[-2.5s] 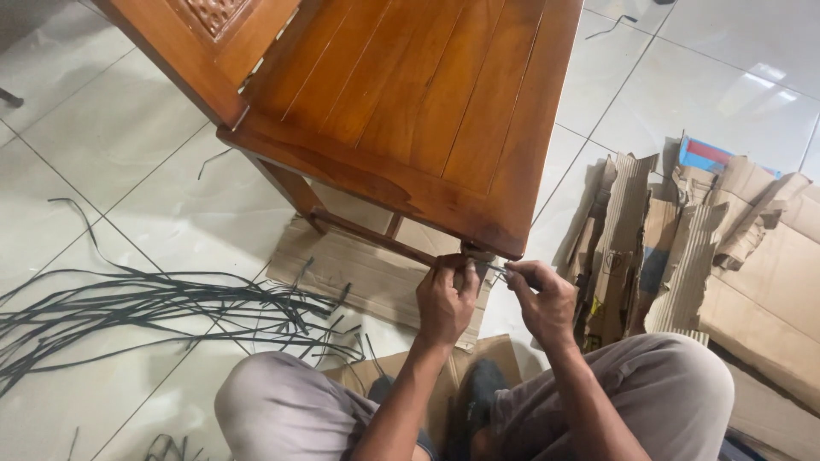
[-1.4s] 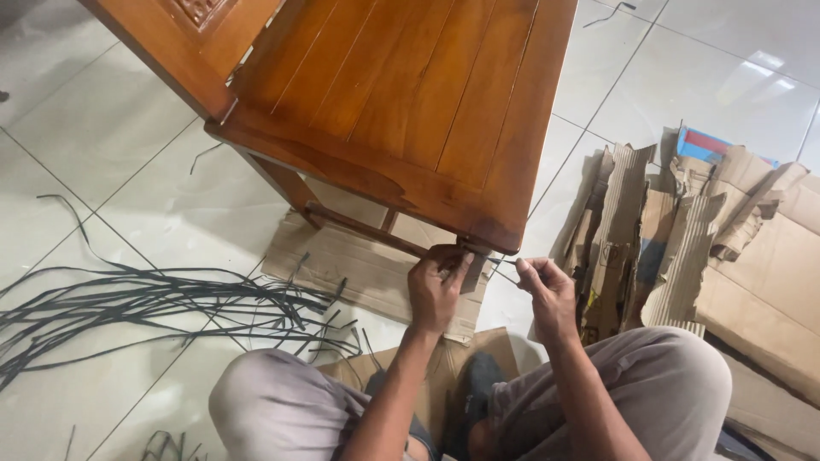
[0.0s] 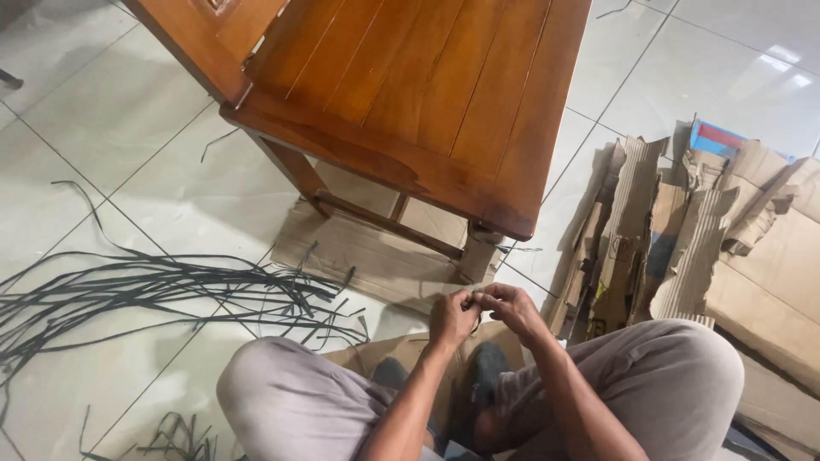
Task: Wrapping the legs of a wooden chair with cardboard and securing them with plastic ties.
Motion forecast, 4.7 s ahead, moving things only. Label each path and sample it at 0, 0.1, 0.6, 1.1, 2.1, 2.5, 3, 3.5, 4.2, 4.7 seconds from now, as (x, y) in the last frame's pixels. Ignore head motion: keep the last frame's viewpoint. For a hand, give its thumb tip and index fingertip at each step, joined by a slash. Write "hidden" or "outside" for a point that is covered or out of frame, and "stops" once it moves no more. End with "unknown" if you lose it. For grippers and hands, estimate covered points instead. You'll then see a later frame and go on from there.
black plastic tie: (475, 307) (477, 300) (467, 281) (440, 252) (461, 255) (486, 270) (479, 281) (480, 292) (484, 295) (483, 281)
left hand: (480, 299)/(477, 308) (485, 302)/(482, 308) (459, 273)/(459, 278) (439, 246)/(439, 242) (454, 246)/(450, 252) (462, 270)/(461, 268) (476, 272)/(476, 274) (481, 277)/(479, 281) (481, 276)/(480, 279) (484, 278)/(485, 279)
right hand: (473, 296)/(475, 297) (478, 289)/(480, 295) (486, 282)/(491, 292) (575, 246)/(571, 253) (499, 243)/(499, 256) (507, 263)/(500, 267) (477, 284)/(476, 287) (485, 295)/(482, 293) (488, 309)/(485, 320) (484, 279)/(483, 285)

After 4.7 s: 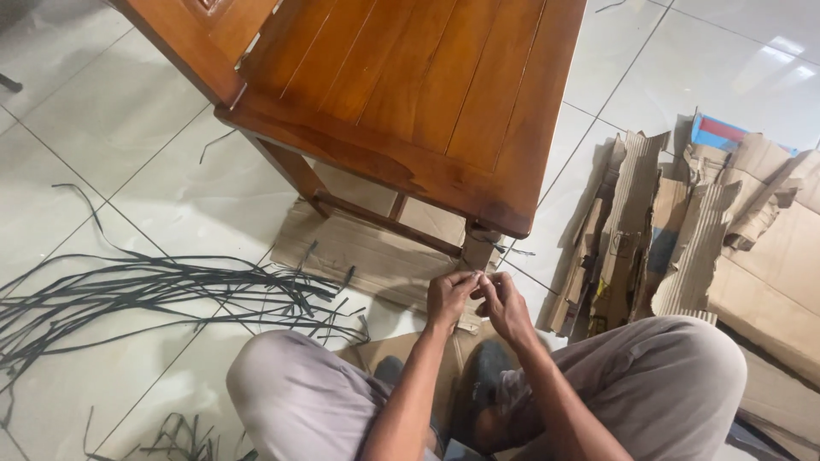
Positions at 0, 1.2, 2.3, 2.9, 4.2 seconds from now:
left hand: (480, 276)/(482, 277) (474, 275)/(470, 275) (476, 286)/(478, 280) (459, 270)/(461, 274) (459, 270)/(468, 277)
right hand: (481, 278)/(481, 283) (479, 282)/(480, 277) (483, 278)/(485, 278) (491, 271)/(494, 271) (499, 265)/(495, 268)

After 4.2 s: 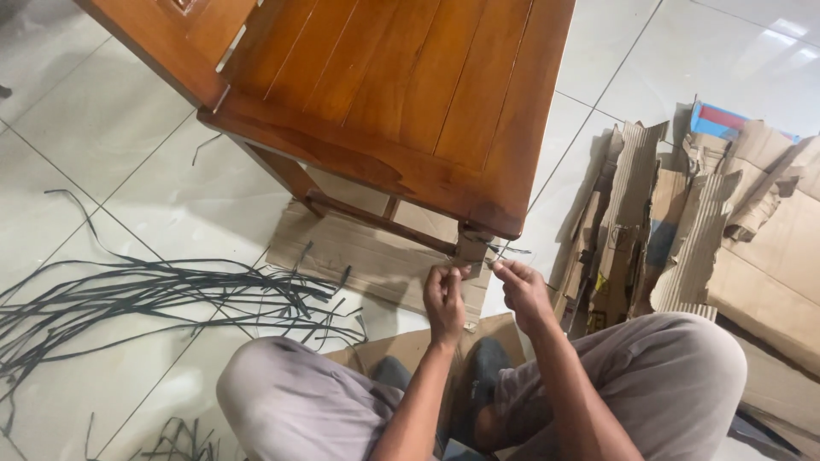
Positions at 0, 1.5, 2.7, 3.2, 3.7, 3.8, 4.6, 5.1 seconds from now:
left hand: (456, 270)/(465, 277) (474, 266)/(480, 262) stops
right hand: (497, 265)/(493, 267) (483, 267)/(482, 266) (484, 266)/(481, 265) (486, 266)/(483, 264) (482, 267)/(480, 264) stops

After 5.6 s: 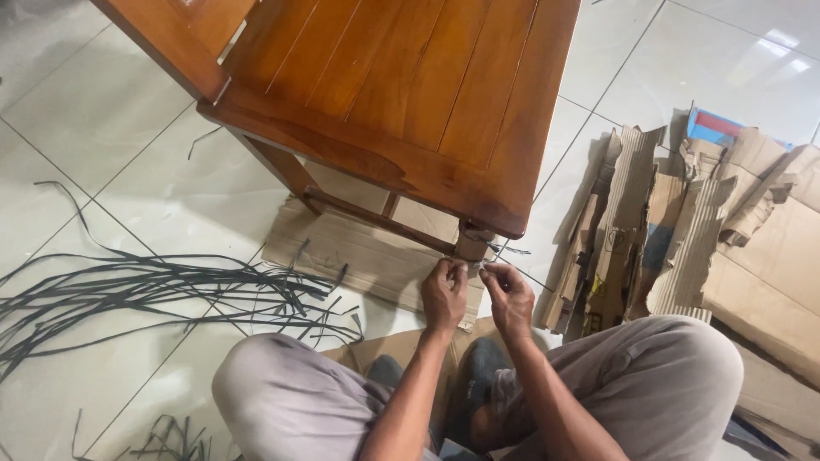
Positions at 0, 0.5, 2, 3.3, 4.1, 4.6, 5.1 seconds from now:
black plastic tie: hidden hidden hidden (338, 350) (315, 373) (295, 430) (286, 456)
left hand: (464, 268)/(464, 268) (464, 266)/(461, 266) (463, 268)/(458, 268) (360, 369)/(351, 356) (335, 387)/(323, 374) (286, 437)/(278, 430) outside
right hand: (482, 273)/(486, 267) (496, 268)/(499, 263) (486, 287)/(487, 298) (405, 361)/(406, 357) (360, 391)/(365, 385) (312, 438)/(315, 426) (304, 453)/(308, 444)

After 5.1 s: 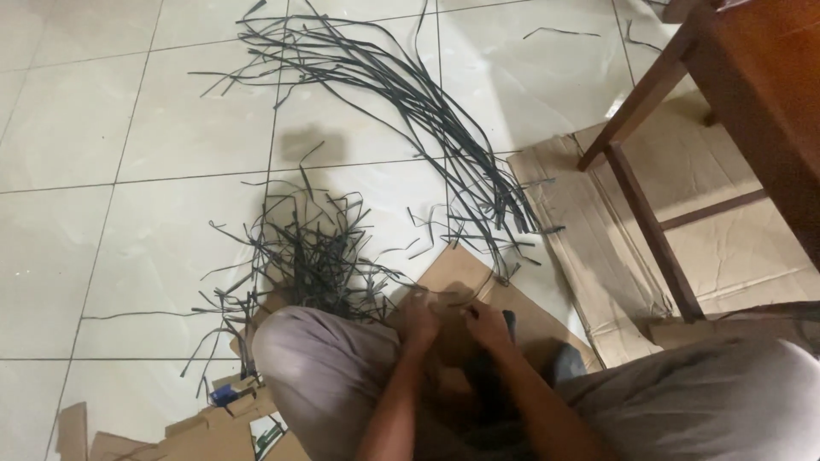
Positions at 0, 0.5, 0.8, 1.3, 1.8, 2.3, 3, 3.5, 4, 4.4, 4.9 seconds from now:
black plastic tie: (450, 302) (450, 302) (444, 301) (441, 300) (442, 302) (474, 283) (612, 296) (726, 366) (755, 368) (722, 335) (755, 321)
left hand: (432, 301)/(429, 294) (425, 296)/(417, 292) (431, 297)/(423, 296) (436, 301)/(430, 297) (443, 296)/(443, 301) (447, 260)/(451, 263) (600, 300)/(599, 300) (733, 360)/(728, 358) (765, 357)/(758, 355) (739, 333)/(734, 333) (761, 321)/(753, 305)
right hand: (463, 314)/(465, 311) (462, 315)/(464, 312) (456, 315)/(461, 312) (453, 316)/(444, 303) (446, 309)/(441, 302) (499, 295)/(504, 296) (624, 328)/(629, 309) (728, 375)/(712, 381) (776, 375)/(757, 378) (746, 410)/(740, 415) outside/(819, 368)

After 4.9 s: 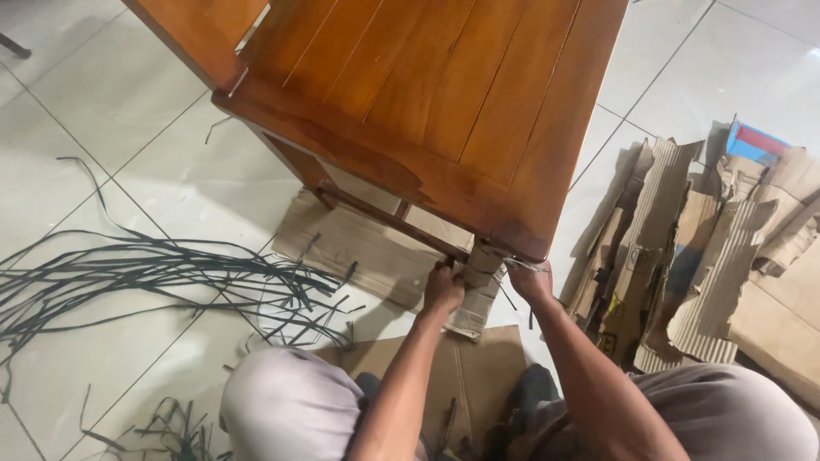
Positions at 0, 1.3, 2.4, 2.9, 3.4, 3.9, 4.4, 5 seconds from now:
black plastic tie: (463, 275) (475, 300) (481, 307) (485, 312) (483, 301) (486, 300) (490, 299) (493, 296)
left hand: (462, 276)/(456, 262) (441, 297)/(445, 303) (481, 302)/(479, 303) (478, 303)/(478, 304) (478, 307)/(481, 299) (480, 307)/(483, 303) (483, 300)/(483, 300) (474, 300)/(479, 300)
right hand: (511, 261)/(515, 272) (499, 289)/(500, 289) (476, 314)/(474, 318) (471, 320)/(468, 323) (479, 301)/(480, 298) (481, 299)/(483, 302) (490, 302)/(489, 300) (501, 300)/(498, 296)

